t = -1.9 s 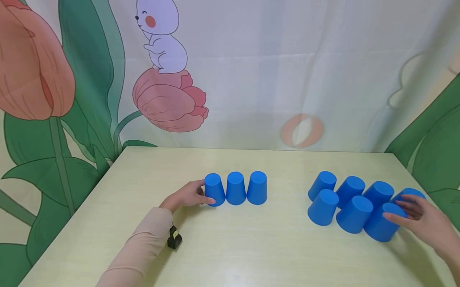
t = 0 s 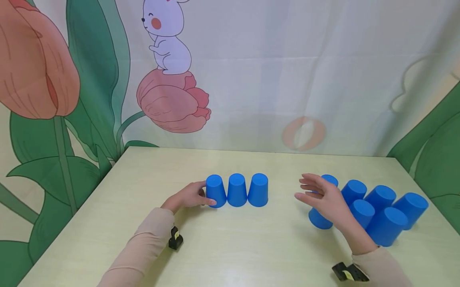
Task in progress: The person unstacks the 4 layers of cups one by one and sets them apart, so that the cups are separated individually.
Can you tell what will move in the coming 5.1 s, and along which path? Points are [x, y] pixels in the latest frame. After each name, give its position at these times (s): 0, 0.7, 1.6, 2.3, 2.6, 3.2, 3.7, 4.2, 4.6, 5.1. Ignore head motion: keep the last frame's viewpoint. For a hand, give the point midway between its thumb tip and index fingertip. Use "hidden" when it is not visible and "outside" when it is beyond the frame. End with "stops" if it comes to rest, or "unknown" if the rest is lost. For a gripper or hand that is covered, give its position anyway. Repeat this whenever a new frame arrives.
blue plastic cup: [258, 190] [258, 190] [259, 187] [264, 190] [266, 191] [276, 194] [292, 194] [307, 194] [328, 192] [353, 193]
right hand: [293, 180] [269, 176] [257, 176] unknown

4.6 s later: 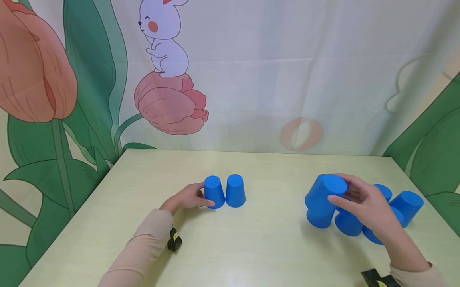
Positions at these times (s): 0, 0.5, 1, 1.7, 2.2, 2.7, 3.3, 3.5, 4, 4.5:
blue plastic cup: [325, 194] [350, 195] [377, 194] hidden hidden [424, 228] [413, 234] stops
right hand: [323, 180] [348, 181] [376, 179] unknown

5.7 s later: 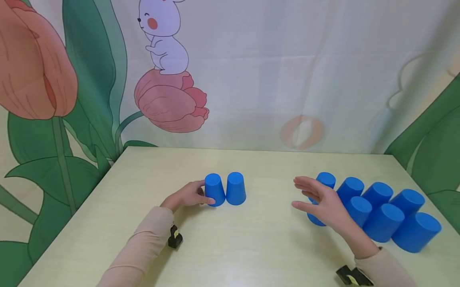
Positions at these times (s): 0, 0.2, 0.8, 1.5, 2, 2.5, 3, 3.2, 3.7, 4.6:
blue plastic cup: [236, 188] [236, 188] [236, 188] [236, 188] [237, 189] [243, 195] [253, 199] [258, 200] [273, 204] [310, 218]
right hand: [289, 185] [276, 186] [250, 180] [237, 178] [235, 178] [241, 183] [251, 187] [256, 188] [271, 192] [307, 203]

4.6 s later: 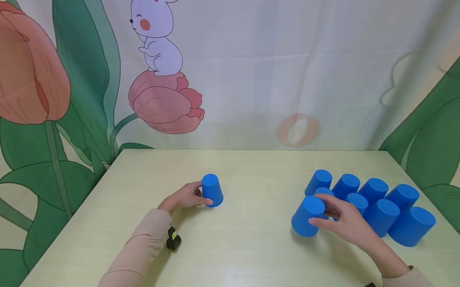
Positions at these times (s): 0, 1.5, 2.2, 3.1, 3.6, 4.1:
blue plastic cup: [308, 216] [351, 235] stops
blue plastic cup: [212, 191] [222, 190] [259, 205] [310, 227] [321, 227] [321, 227]
left hand: [213, 190] [222, 191] [258, 204] [303, 222] [312, 223] [312, 227]
right hand: [304, 201] [345, 220] stops

